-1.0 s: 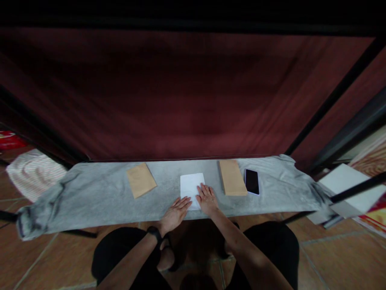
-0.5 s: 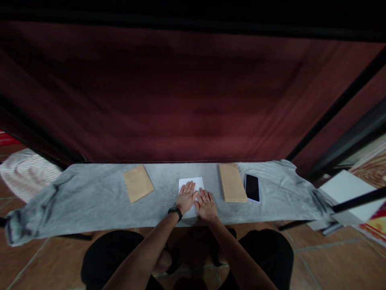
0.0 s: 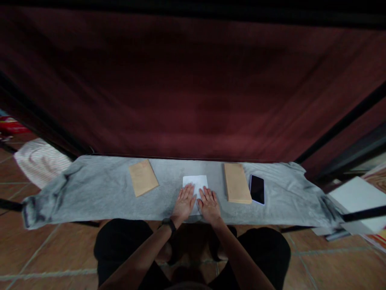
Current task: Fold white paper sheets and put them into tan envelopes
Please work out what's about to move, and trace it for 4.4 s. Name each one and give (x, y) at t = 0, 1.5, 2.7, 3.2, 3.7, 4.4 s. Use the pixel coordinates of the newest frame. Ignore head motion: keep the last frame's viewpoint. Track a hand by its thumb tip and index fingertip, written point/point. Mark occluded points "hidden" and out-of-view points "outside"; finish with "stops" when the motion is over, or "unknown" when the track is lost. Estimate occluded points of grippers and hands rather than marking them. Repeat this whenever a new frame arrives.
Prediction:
left hand: (194, 199)/(194, 188) (186, 216)/(193, 206) (180, 206)/(185, 204) (183, 194)/(184, 197) (184, 189)/(184, 192) (183, 189)/(182, 190)
right hand: (199, 201)/(200, 190) (207, 215)/(206, 203) (210, 207)/(204, 204) (208, 195)/(207, 196) (208, 190)/(208, 190) (196, 194)/(198, 185)

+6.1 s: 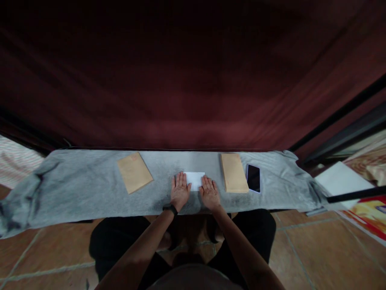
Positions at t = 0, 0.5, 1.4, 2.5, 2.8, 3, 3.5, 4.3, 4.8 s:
left hand: (190, 185)/(187, 174) (198, 184)/(196, 174) (187, 193)/(193, 186) (182, 189)/(181, 183) (183, 193)/(186, 185) (190, 199)/(197, 190) (197, 206)/(199, 194) (189, 200)/(188, 187) (195, 191)/(195, 180)

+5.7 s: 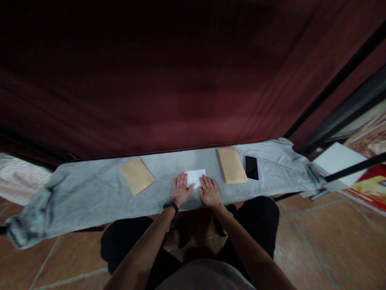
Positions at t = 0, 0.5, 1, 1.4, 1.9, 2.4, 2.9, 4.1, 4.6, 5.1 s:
white paper sheet: (194, 180) (194, 180) (194, 179) (195, 180) (193, 180) (194, 180) (194, 179) (197, 181) (199, 172) (193, 180)
left hand: (193, 185)/(186, 175) (194, 186)/(188, 175) (190, 185)/(189, 175) (189, 185)/(186, 175) (195, 196)/(194, 183) (188, 199)/(184, 188) (196, 186)/(195, 176) (189, 182)/(186, 177) (190, 174)/(184, 171) unknown
right hand: (200, 188)/(200, 179) (200, 189)/(201, 179) (192, 186)/(190, 178) (202, 186)/(201, 176) (193, 192)/(192, 182) (202, 195)/(204, 183) (193, 183)/(193, 175) (193, 195)/(195, 180) (203, 169)/(196, 170) (206, 177)/(203, 170)

